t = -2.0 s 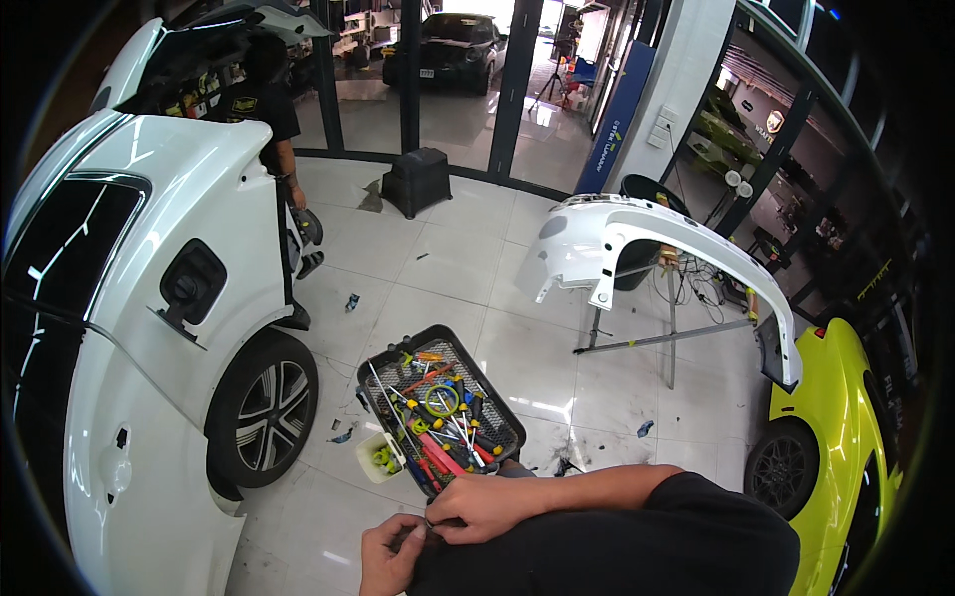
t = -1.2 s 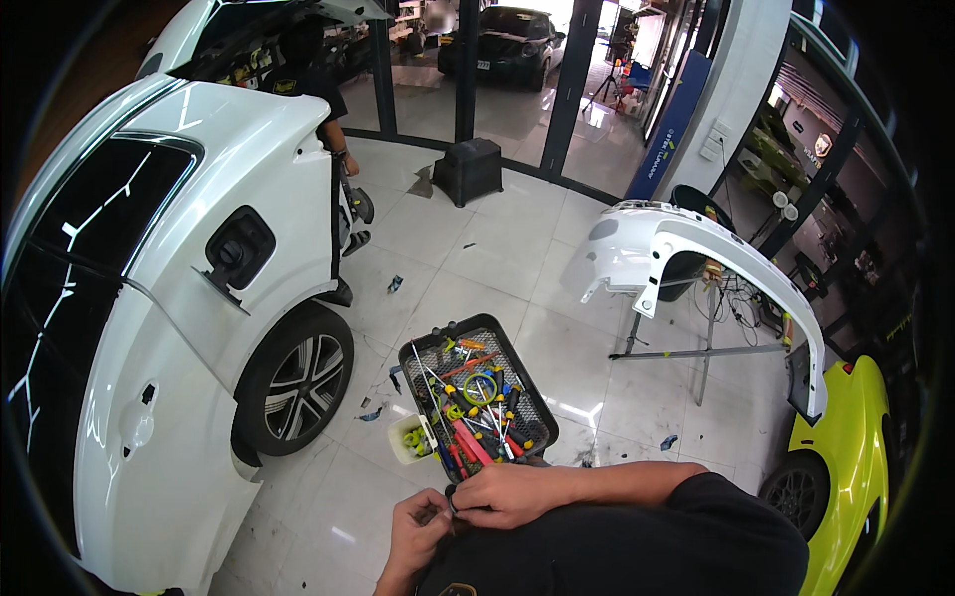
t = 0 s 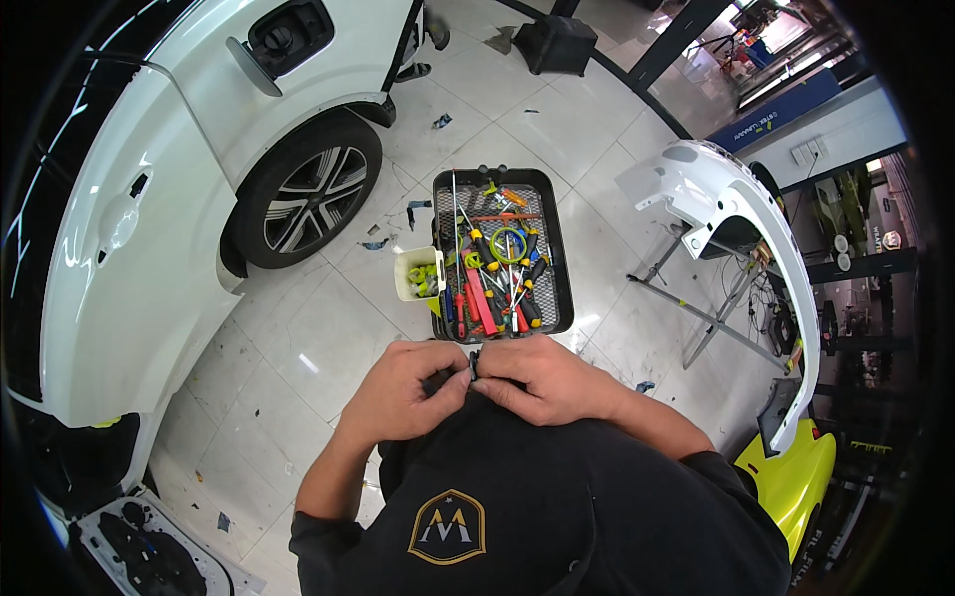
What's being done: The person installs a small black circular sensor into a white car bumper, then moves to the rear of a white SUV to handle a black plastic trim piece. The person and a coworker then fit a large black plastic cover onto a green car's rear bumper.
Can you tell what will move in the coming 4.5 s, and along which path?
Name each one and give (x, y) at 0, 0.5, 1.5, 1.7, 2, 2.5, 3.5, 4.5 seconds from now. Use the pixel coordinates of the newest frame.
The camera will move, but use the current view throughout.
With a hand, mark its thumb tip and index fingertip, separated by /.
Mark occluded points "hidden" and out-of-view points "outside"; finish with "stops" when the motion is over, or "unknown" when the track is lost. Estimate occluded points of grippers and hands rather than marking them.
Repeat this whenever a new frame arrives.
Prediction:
left hand: (460, 378)/(456, 378) (452, 388)/(451, 390) (458, 358)/(460, 372) (460, 351)/(456, 357) (449, 349)/(451, 362) (455, 361)/(455, 370) (466, 374)/(467, 370) (480, 391)/(479, 393)
right hand: (485, 391)/(492, 383) (482, 399)/(486, 391) (478, 378)/(484, 373) (477, 379)/(480, 371) (473, 379)/(481, 376) (477, 390)/(489, 387) (485, 395)/(498, 391) (496, 408)/(505, 402)

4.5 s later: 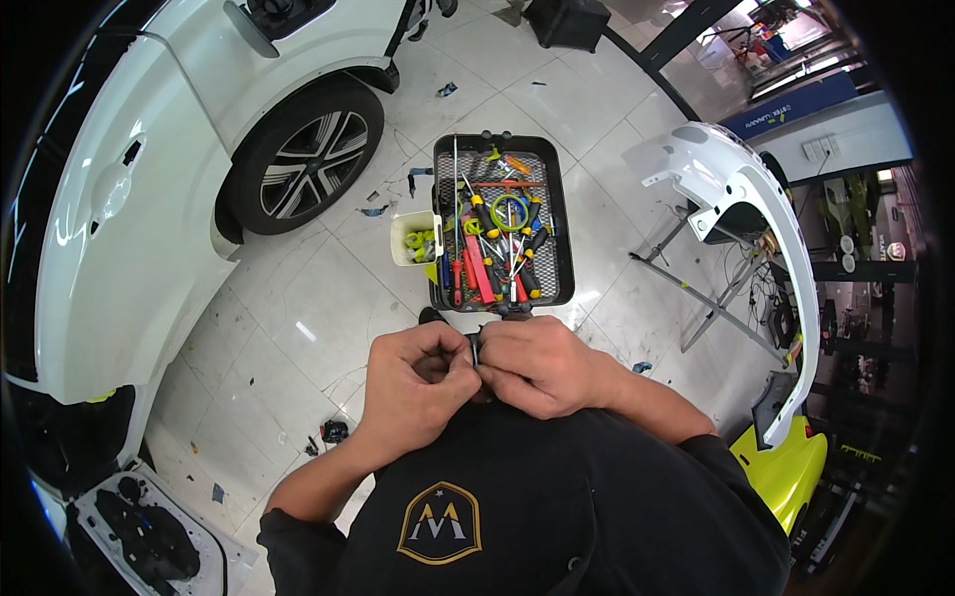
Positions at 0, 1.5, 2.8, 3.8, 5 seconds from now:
small black round sensor: (473, 349) (452, 325) (441, 301) (453, 292) (488, 324)
small white adhesive backing strip: hidden hidden hidden (462, 294) (496, 305)
left hand: (473, 360)/(472, 362) (445, 339)/(444, 339) (439, 304)/(430, 318) (452, 295)/(443, 311) (482, 325)/(490, 341)
right hand: (490, 379)/(499, 374) (467, 352)/(478, 341) (455, 316)/(455, 310) (469, 285)/(455, 246) (494, 296)/(498, 285)

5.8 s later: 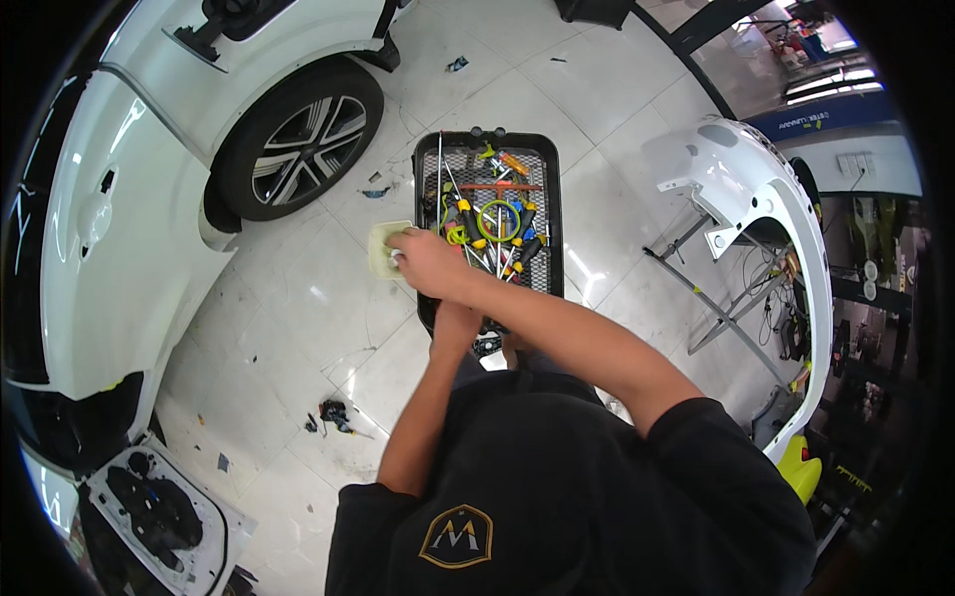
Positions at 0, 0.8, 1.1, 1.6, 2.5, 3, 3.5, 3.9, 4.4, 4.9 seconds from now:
left hand: (475, 300)/(471, 290) (481, 318)/(482, 306) (550, 269)/(550, 255) (543, 256)/(536, 251) (487, 53)/(477, 55) outside outside outside outside outside
right hand: (402, 255)/(396, 245) (607, 395)/(604, 399) (605, 416)/(599, 417) (882, 389)/(885, 377) unknown

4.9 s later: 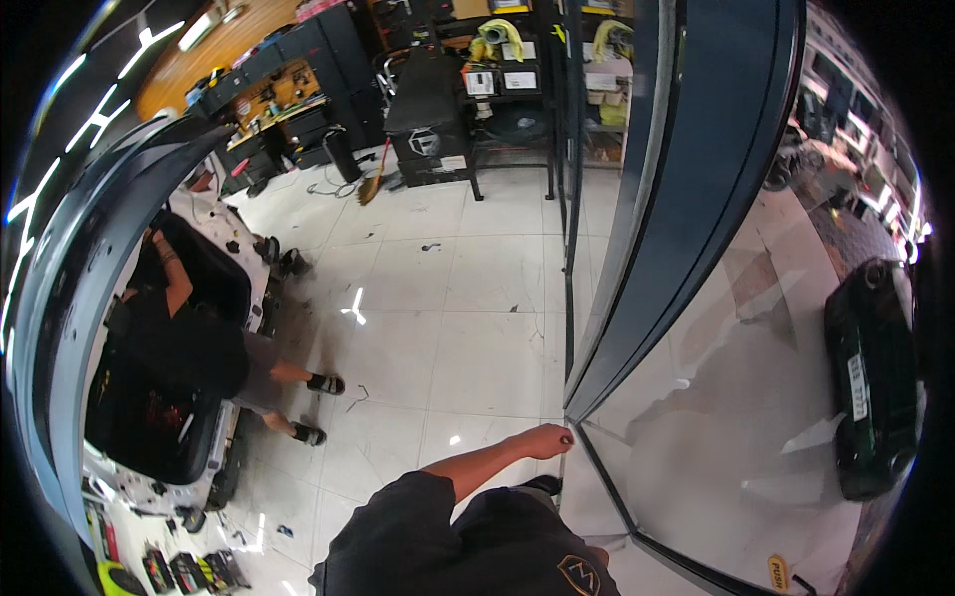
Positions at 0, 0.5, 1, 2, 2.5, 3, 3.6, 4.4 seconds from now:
black-framed glass door with push sign: (731, 372) (788, 326) (805, 327) (587, 530) (683, 455) hidden hidden hidden
left hand: (567, 445)/(567, 441) (544, 508)/(539, 510) (699, 562)/(694, 556) outside (680, 544)/(667, 545) (733, 422)/(724, 427) (815, 263)/(810, 263) (818, 206)/(815, 205)
right hand: outside (863, 488)/(858, 476) (858, 509)/(853, 493) outside (726, 580)/(717, 573) (812, 440)/(810, 438) (831, 435)/(830, 438) (866, 280)/(863, 284)

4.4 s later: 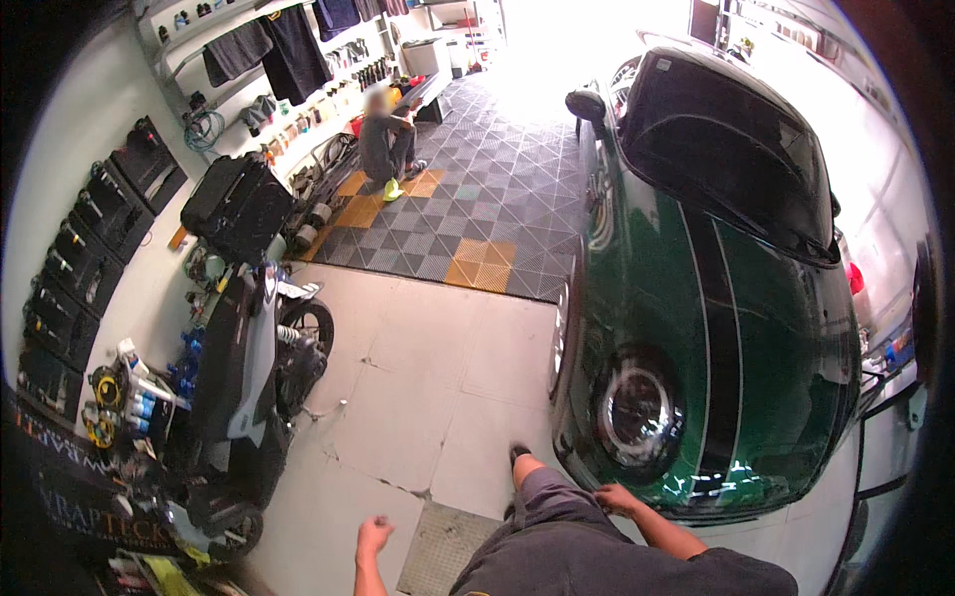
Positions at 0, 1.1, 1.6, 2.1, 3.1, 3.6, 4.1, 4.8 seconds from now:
left hand: (388, 527)/(381, 519) (343, 245)/(344, 251) (373, 198)/(372, 205) (390, 147)/(391, 151) (414, 110)/(415, 114) (422, 100)/(423, 102) (438, 91)/(439, 95) (416, 107)/(415, 108)
right hand: (588, 494)/(589, 499) (483, 257)/(486, 268) (492, 170)/(494, 175) (477, 128)/(479, 133) (466, 79)/(468, 83) (459, 78)/(462, 81) (454, 75)/(456, 78) (438, 85)/(436, 87)

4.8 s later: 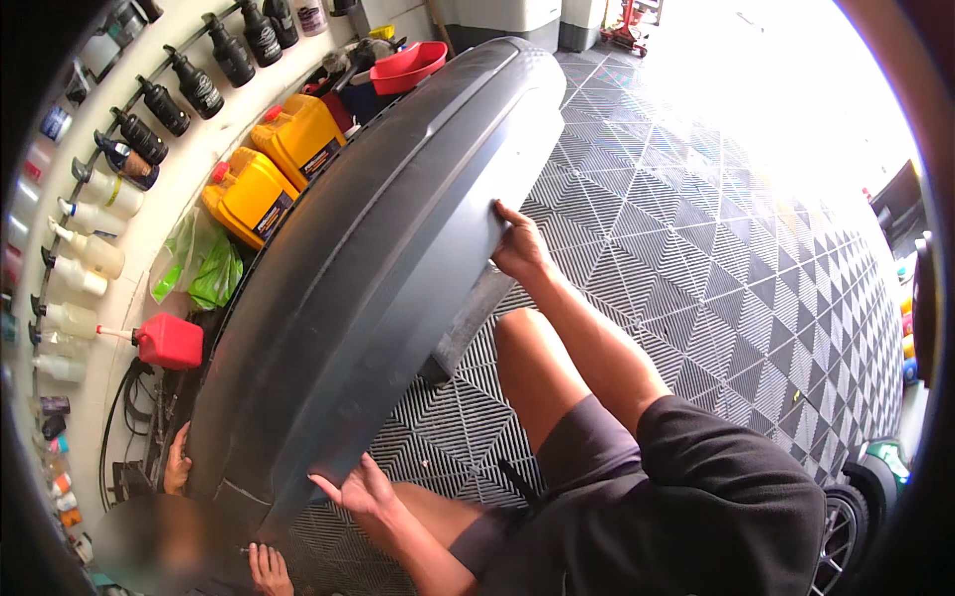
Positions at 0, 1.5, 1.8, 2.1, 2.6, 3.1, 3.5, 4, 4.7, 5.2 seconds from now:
large black plastic bumper cover: (366, 283) (248, 224) (236, 226) (244, 234) (326, 292) (361, 356) (371, 349) (339, 397) (332, 382) (312, 403)
left hand: (319, 472)/(323, 442) (67, 417)/(95, 382) (74, 417)/(86, 372) (85, 423)/(96, 387) (256, 531)/(229, 493) (334, 513)/(315, 483) (349, 501)/(333, 474) (355, 512)/(332, 484) (314, 530)/(309, 501) (287, 541)/(277, 506)
right hand: (510, 201)/(495, 200) outside outside outside (550, 126)/(533, 131) (548, 225)/(529, 218) (550, 224)/(520, 229) (535, 239)/(513, 239) (564, 190)/(553, 190) (295, 495)/(270, 464)

